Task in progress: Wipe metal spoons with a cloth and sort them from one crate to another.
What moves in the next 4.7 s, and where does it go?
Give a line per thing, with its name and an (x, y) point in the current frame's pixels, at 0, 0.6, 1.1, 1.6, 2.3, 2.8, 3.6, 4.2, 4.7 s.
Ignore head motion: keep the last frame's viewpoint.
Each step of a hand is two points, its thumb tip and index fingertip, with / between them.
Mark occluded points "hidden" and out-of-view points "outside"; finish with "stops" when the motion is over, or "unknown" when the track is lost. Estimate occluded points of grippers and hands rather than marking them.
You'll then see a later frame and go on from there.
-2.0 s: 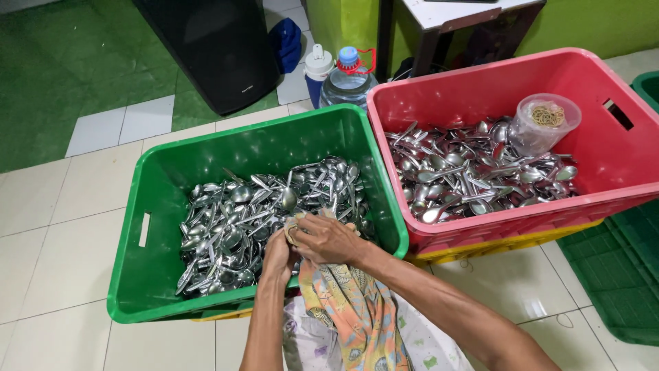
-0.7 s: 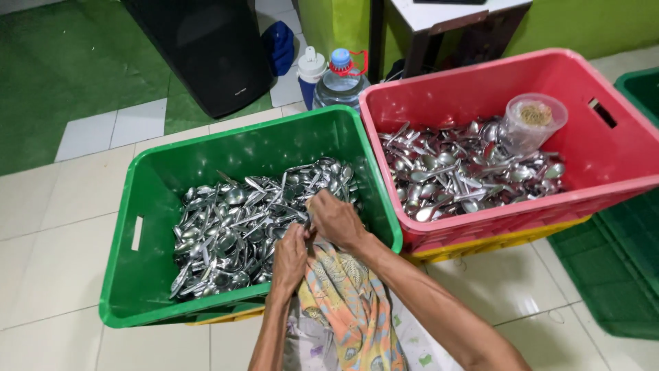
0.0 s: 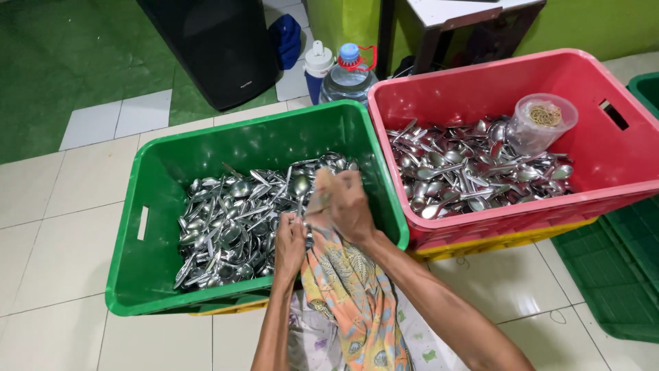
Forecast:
orange and yellow patterned cloth: (348, 283) (349, 289) (349, 286) (350, 288) (348, 284) (350, 306) (347, 307) (348, 308) (344, 304)
small bunch of metal spoons: (301, 198) (320, 213) (319, 197) (305, 196) (324, 195) (294, 210) (286, 213) (407, 127) hidden
left hand: (298, 219)/(301, 223) (311, 225)/(315, 228) (306, 223)/(311, 224) (298, 222)/(297, 219) (315, 222)/(318, 235) (300, 209)/(287, 195) (265, 205)/(279, 201) (314, 163)/(317, 155) (309, 231)/(299, 221)
right hand: (329, 195)/(329, 171) (337, 183)/(331, 177) (346, 180)/(347, 176) (332, 196)/(330, 185) (341, 179)/(323, 179) (309, 222)/(315, 224) (302, 232)/(281, 212) (325, 247)/(328, 236) (322, 250)/(330, 235)

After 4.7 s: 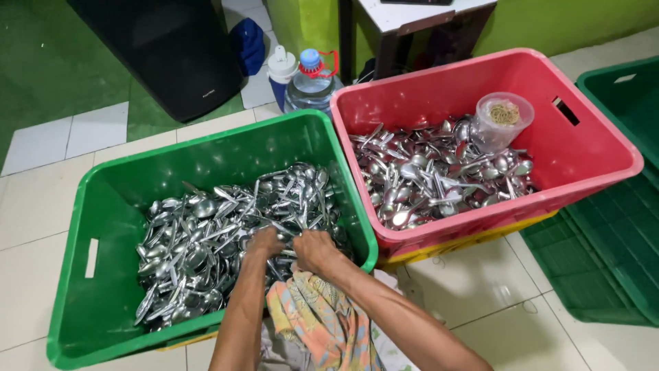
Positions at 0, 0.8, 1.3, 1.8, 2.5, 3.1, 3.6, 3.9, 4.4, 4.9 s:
orange and yellow patterned cloth: (321, 319) (320, 319) (318, 316) (325, 317) (322, 315) (324, 314) (323, 320) (325, 316) (327, 320) (321, 296)
small bunch of metal spoons: hidden hidden hidden (260, 221) (276, 230) (279, 237) (276, 241) (283, 235) (281, 238) (279, 221)
left hand: (283, 245)/(273, 235) (280, 254)/(280, 244) (279, 250)/(278, 249) (259, 230)/(252, 231) (269, 235)/(268, 231) (275, 242)/(276, 250) (275, 245)/(275, 244) (276, 240)/(280, 250) (273, 241)/(277, 247) (263, 240)/(278, 249)
right hand: (296, 266)/(303, 249) (300, 252)/(301, 246) (299, 254)/(300, 243) (298, 243)/(301, 229) (296, 223)/(294, 215) (286, 239)/(281, 223) (284, 240)/(278, 231) (283, 226)/(290, 218) (296, 240)/(294, 229) (308, 204)/(295, 205)

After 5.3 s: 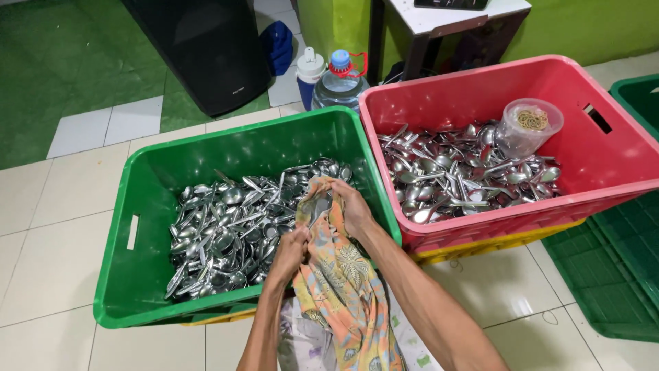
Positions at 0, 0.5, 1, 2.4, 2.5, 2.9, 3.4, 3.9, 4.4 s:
orange and yellow patterned cloth: (342, 280) (346, 294) (347, 307) (344, 289) (344, 288) (344, 298) (340, 307) stops
small bunch of metal spoons: (316, 214) (312, 212) (302, 228) (328, 198) (330, 196) (300, 218) (296, 226) (291, 214) (291, 223)
left hand: (304, 231)/(309, 245) (304, 226)/(309, 239) (293, 228)/(299, 237) (321, 232)/(314, 247) (314, 230)/(306, 253) (305, 223)/(297, 225) (287, 229)/(289, 219) (276, 221)/(278, 215) (274, 229)/(274, 234)
right hand: (332, 183)/(315, 183) (317, 199)/(313, 192) (305, 226)/(302, 215) (330, 192)/(322, 190) (332, 191)/(325, 190) (324, 198)/(317, 204) (300, 233)/(307, 221) (303, 226)/(314, 226) (303, 221)/(320, 221)

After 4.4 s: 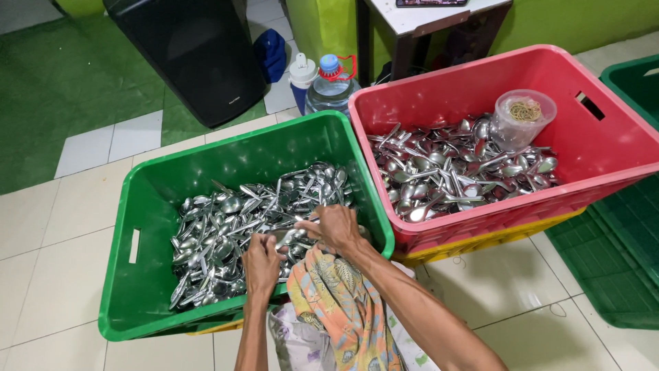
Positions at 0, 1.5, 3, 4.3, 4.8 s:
orange and yellow patterned cloth: (336, 307) (337, 293) (345, 302) (342, 298) (344, 305)
small bunch of metal spoons: (286, 229) (267, 222) (294, 228) (299, 221) (299, 219)
left hand: (270, 235)/(270, 240) (275, 235)/(271, 231) (290, 239)/(292, 235) (286, 234)/(296, 226) (292, 228)/(297, 217)
right hand: (298, 226)/(316, 226) (312, 204)/(315, 211) (307, 218)/(294, 207) (314, 197)/(320, 190) (305, 215)/(309, 202)

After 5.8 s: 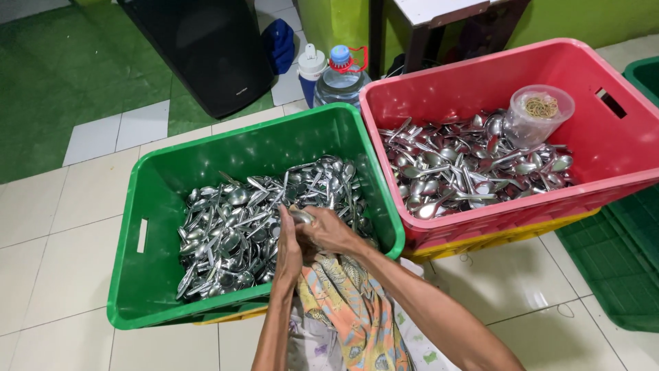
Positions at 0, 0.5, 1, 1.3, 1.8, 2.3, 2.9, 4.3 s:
orange and yellow patterned cloth: (348, 307) (345, 299) (348, 301) (347, 302) (343, 299) (346, 304) (344, 320) (337, 296)
small bunch of metal spoons: (301, 217) (307, 217) (303, 218) (288, 225) (297, 233) (301, 223) hidden hidden
left hand: (281, 217)/(301, 214) (299, 229)/(296, 227) (302, 231)/(302, 234) (287, 225)/(296, 228) (288, 226)/(291, 219) (290, 230)/(290, 230) (310, 169)/(307, 154) (294, 241)/(293, 234)
right hand: (301, 228)/(296, 224) (317, 193)/(325, 211) (310, 220)/(311, 207) (296, 227)/(290, 214) (308, 214)/(304, 202) (308, 203)/(314, 199) (320, 243)/(323, 236) (323, 242)/(319, 233)

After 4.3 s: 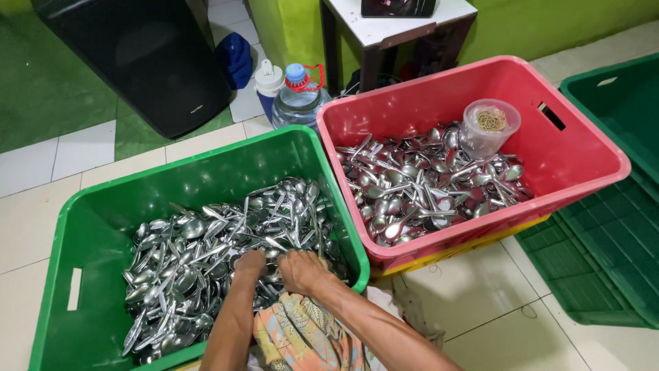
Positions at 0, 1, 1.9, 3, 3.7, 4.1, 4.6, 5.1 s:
orange and yellow patterned cloth: (307, 332) (309, 351) (313, 330) (308, 317) (309, 314) (308, 319) (313, 312) (315, 313)
small bunch of metal spoons: hidden (268, 228) (271, 250) (274, 234) (270, 231) (267, 243) (281, 246) (274, 241)
left hand: (262, 271)/(260, 263) (258, 262)/(260, 269) (262, 266)/(269, 273) (259, 264)/(268, 272) (255, 264)/(265, 272) (261, 266)/(267, 278) (263, 271)/(263, 282) (282, 265)/(284, 261)
right hand: (289, 274)/(284, 264) (264, 253)/(262, 246) (285, 223)/(283, 216) (292, 223)/(279, 215) (291, 223)/(277, 214) (275, 228)/(270, 229) (309, 202)/(309, 208) (312, 205)/(301, 213)

